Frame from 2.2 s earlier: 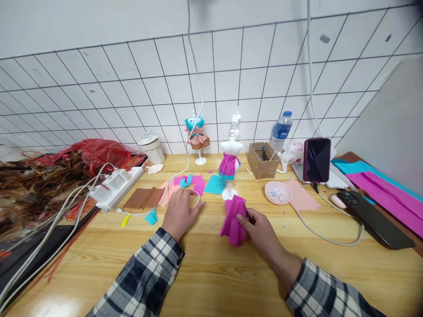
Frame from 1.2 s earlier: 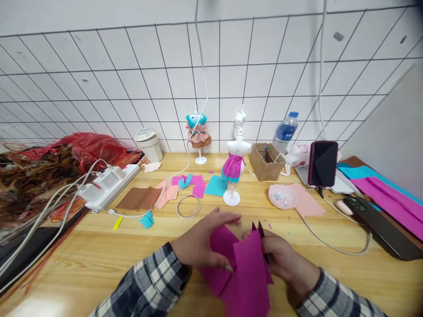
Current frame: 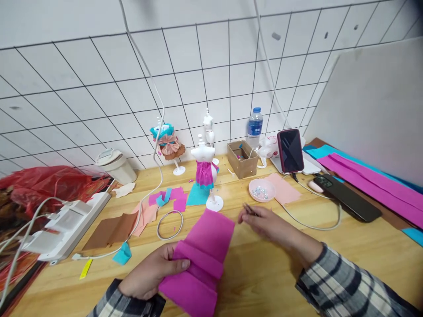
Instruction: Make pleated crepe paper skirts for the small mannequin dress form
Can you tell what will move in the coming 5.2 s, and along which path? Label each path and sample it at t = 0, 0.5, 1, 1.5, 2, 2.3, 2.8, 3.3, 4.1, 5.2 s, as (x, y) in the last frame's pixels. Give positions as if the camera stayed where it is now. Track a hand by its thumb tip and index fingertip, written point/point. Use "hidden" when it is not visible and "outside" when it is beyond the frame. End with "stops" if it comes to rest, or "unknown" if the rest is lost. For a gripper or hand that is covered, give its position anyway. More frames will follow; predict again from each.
large magenta crepe paper sheet: (200, 262) (200, 266) (199, 266) (200, 266) (202, 266) (203, 270) (203, 270) (204, 271) (205, 271) (209, 273)
small black thread snips: (251, 211) (242, 261) (232, 252) (235, 244) (232, 243) (231, 246) (229, 247) (230, 246) (226, 249) (226, 249)
left hand: (193, 264)/(202, 258) (197, 259)/(205, 243) (198, 247)/(202, 237) (201, 243)/(199, 228) (203, 245)/(201, 229) (204, 246)/(202, 227) (205, 247)/(203, 228) (209, 252)/(206, 231) (211, 254)/(203, 223) (214, 256)/(206, 223)
right hand: (242, 213)/(242, 224) (231, 244)/(241, 275) (227, 242)/(234, 266) (235, 234)/(241, 254) (232, 237)/(243, 254) (229, 239)/(240, 257) (228, 242)/(241, 259) (228, 241)/(239, 258) (225, 245)/(238, 260) (225, 245)/(240, 262)

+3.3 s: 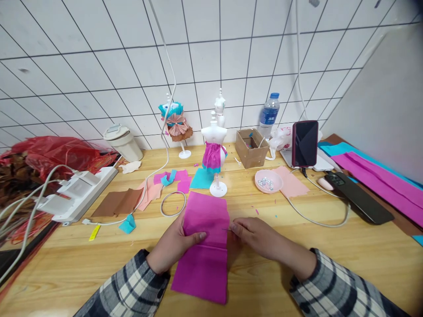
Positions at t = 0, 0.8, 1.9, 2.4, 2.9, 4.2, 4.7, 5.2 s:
large magenta crepe paper sheet: (204, 247) (204, 248) (208, 250) (209, 252) (212, 254) (215, 256) stops
small black thread snips: (230, 229) (226, 231) (226, 231) hidden hidden (221, 235) stops
left hand: (210, 232)/(208, 212) (211, 233)/(206, 205) (215, 236)/(209, 205) (215, 237)/(210, 208) (218, 240)/(213, 210) stops
right hand: (229, 224)/(238, 241) (226, 227)/(237, 243) (226, 228)/(239, 245) (225, 230)/(232, 246) (223, 230)/(227, 242) (222, 234)/(218, 233) (221, 234)/(219, 239) (221, 234)/(215, 234)

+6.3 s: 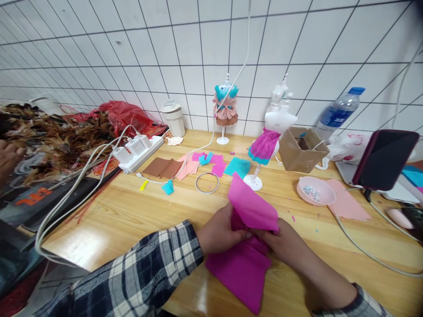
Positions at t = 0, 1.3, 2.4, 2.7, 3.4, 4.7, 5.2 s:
right hand: (251, 226)/(245, 229) (249, 226)/(244, 225) (246, 224)/(241, 224) (246, 224)/(239, 213) (246, 225)/(240, 222) stops

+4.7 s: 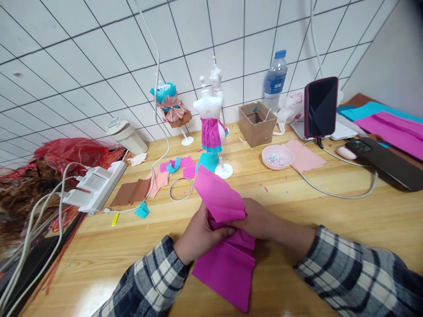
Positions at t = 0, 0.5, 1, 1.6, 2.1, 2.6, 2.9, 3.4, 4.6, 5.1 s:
large magenta crepe paper sheet: (225, 244) (224, 243) (225, 244) (204, 228) (147, 186) (142, 189) stops
small magenta crepe paper piece: hidden hidden hidden (241, 194) (236, 185) (236, 225) (226, 210) (226, 207) (185, 189) (192, 190)
small black thread snips: hidden hidden hidden hidden (250, 193) (254, 203) (251, 195) (248, 196) (239, 199) (234, 207)
left hand: (234, 229)/(225, 199) (235, 230)/(223, 197) (236, 230)/(225, 199) (203, 201)/(178, 170) (149, 180)/(113, 167) (231, 212)/(233, 211) (217, 197)/(217, 201) (213, 202)/(212, 198) (211, 204)/(207, 199) (216, 206)/(212, 191)
right hand: (219, 218)/(217, 216) (220, 218)/(218, 217) (221, 216)/(218, 216) (256, 220)/(259, 230) (249, 202)/(245, 192) (241, 209)/(252, 219) (240, 214)/(234, 197) (237, 203)/(242, 202) (242, 195)/(243, 213) (236, 208)/(244, 224)

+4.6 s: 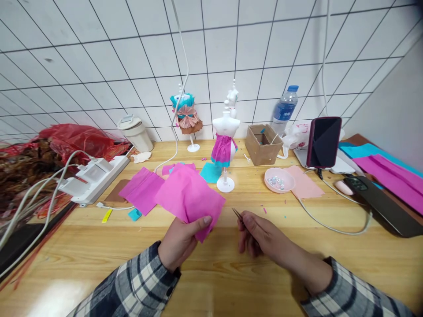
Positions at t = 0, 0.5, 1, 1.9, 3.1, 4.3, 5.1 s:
small magenta crepe paper piece: (190, 198) (195, 200) (197, 199) (196, 199) (197, 199) (199, 199) (202, 200)
small black thread snips: (240, 217) (234, 224) stops
left hand: (213, 218)/(209, 212) (217, 220)/(213, 204) (219, 220)/(213, 201) (219, 218)/(215, 211) (219, 216)/(215, 215) (222, 218)/(218, 206) (227, 223)/(220, 208)
right hand: (244, 214)/(242, 232) (237, 226)/(241, 244) (236, 224)/(240, 243) (235, 224)/(240, 243) stops

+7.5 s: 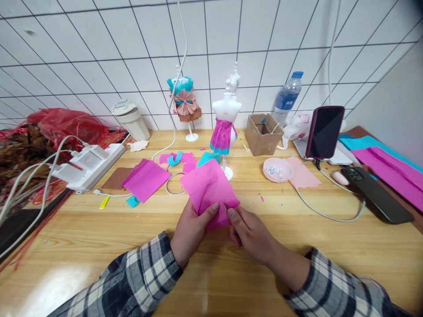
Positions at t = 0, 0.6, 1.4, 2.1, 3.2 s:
small magenta crepe paper piece: (210, 191) (209, 189) (215, 208) (207, 196) (209, 198)
left hand: (219, 204)/(213, 190) (223, 206)/(215, 196) (204, 198)/(213, 196) (214, 202)/(212, 191) (215, 204)/(209, 191)

